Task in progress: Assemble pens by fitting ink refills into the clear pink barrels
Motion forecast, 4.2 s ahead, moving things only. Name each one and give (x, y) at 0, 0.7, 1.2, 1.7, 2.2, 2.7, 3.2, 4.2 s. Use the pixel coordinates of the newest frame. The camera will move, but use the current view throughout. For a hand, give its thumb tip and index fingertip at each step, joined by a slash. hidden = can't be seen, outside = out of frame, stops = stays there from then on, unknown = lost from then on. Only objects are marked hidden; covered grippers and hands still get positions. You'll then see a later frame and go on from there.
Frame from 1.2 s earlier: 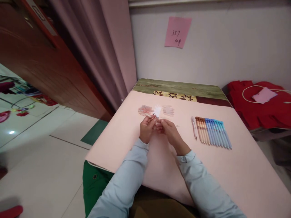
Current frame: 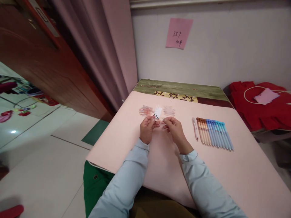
clear pink upper pen barrel: (155, 121) (156, 120) (152, 119) (150, 119) stops
pink lower pen barrel with ink refill: (176, 126) (176, 126) (176, 126) (173, 126) (171, 125) (167, 124) (166, 123) (163, 124)
left hand: (155, 119)/(155, 118) (158, 121)/(157, 120) (150, 116)/(151, 119) (153, 117)/(150, 119) (147, 116)/(149, 117) (150, 117)/(150, 119) (157, 119)/(154, 118) (155, 119)/(153, 119)
right hand: (164, 120)/(164, 121) (167, 117)/(166, 120) (169, 116)/(168, 120) (164, 127)/(162, 126) (175, 127)/(173, 125) (167, 125)/(166, 124) (164, 124)/(164, 122) (163, 121)/(163, 129)

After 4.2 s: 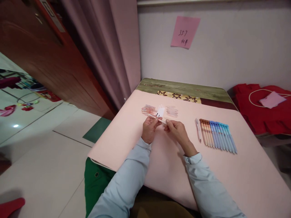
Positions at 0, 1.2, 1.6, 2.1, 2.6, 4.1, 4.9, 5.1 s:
pink lower pen barrel with ink refill: (166, 124) (169, 119) (169, 120) (164, 123) (162, 129) (166, 124) stops
left hand: (159, 118)/(156, 118) (159, 119)/(156, 118) (161, 121)/(158, 119) (157, 117)/(155, 119) (159, 119)/(152, 110) (155, 116)/(154, 115) (154, 116)/(153, 119) (154, 116)/(153, 119)
right hand: (167, 121)/(165, 129) (168, 120)/(169, 115) (171, 116)/(171, 122) (163, 124)/(165, 124) (161, 128)/(162, 132) (165, 122)/(167, 129) (163, 124)/(166, 127) (162, 126)/(166, 125)

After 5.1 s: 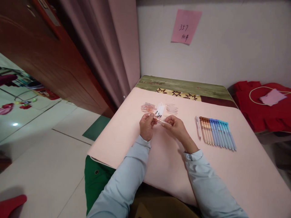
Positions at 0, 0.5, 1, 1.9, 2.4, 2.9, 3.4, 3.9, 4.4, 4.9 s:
pink lower pen barrel with ink refill: (165, 123) (165, 124) (167, 122) (170, 120) (170, 129) (168, 129) (168, 129) (168, 129) (169, 129) (174, 120)
right hand: (162, 124)/(166, 122) (163, 122)/(164, 126) (165, 123)/(167, 124) (167, 120)/(166, 120) (170, 131)/(170, 130) (166, 121)/(166, 123) (165, 119)/(165, 123) (164, 120)/(166, 124) (168, 131)/(169, 128) (170, 120)/(170, 120)

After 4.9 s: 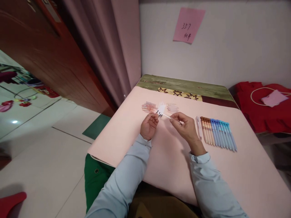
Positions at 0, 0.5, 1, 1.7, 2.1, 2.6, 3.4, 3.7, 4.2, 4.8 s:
pink lower pen barrel with ink refill: (176, 120) (172, 122) (168, 121) (166, 120) (165, 119) (165, 120) (165, 120) (165, 121) stops
left hand: (152, 113)/(153, 114) (154, 113)/(153, 114) (157, 115)/(153, 111) (157, 114)/(157, 116) (156, 113)/(156, 115) (157, 114)/(157, 116) (157, 114)/(156, 115) (157, 114)/(157, 116) stops
right hand: (172, 120)/(171, 119) (168, 121)/(168, 120) (167, 122)/(169, 119) (167, 119)/(166, 124) (165, 121)/(168, 119) (166, 119)/(167, 123) (163, 120)/(166, 121) (166, 118)/(165, 125) (163, 121)/(164, 124) (161, 122)/(164, 124)

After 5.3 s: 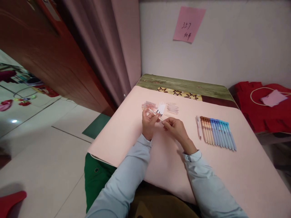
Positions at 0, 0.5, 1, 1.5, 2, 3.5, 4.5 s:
clear pink upper pen barrel: (153, 113) (154, 114) (153, 114) (151, 114) (168, 121) (197, 121) (196, 121)
pink lower pen barrel with ink refill: (163, 123) (162, 124) (162, 123) (162, 123) (178, 131) (198, 130) (199, 134)
left hand: (159, 115)/(151, 108) (158, 115)/(151, 109) (158, 115)/(150, 108) (156, 115)/(148, 109) (158, 119)/(150, 111) (154, 120)/(153, 118) (137, 104)/(141, 104)
right hand: (163, 122)/(163, 125) (162, 123)/(163, 126) (162, 123)/(163, 126) (162, 124)/(164, 126) (176, 130)/(176, 131) (197, 127)/(198, 128) (178, 108)/(177, 111)

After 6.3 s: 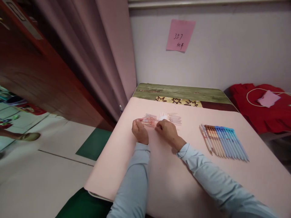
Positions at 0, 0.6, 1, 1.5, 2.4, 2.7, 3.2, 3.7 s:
clear pink upper pen barrel: (154, 124) (165, 121) (161, 122) (154, 124) (147, 118) stops
left hand: (137, 120)/(143, 121) (161, 122)/(159, 120) (167, 125)/(165, 125) (158, 120)/(159, 122) (147, 118)/(148, 118) stops
right hand: (159, 128)/(158, 128) (172, 124)/(167, 129) (169, 124)/(167, 130) (172, 123)/(167, 128) (184, 104)/(183, 105) (177, 100)/(175, 101) (172, 101)/(171, 101) (181, 94)/(179, 94)

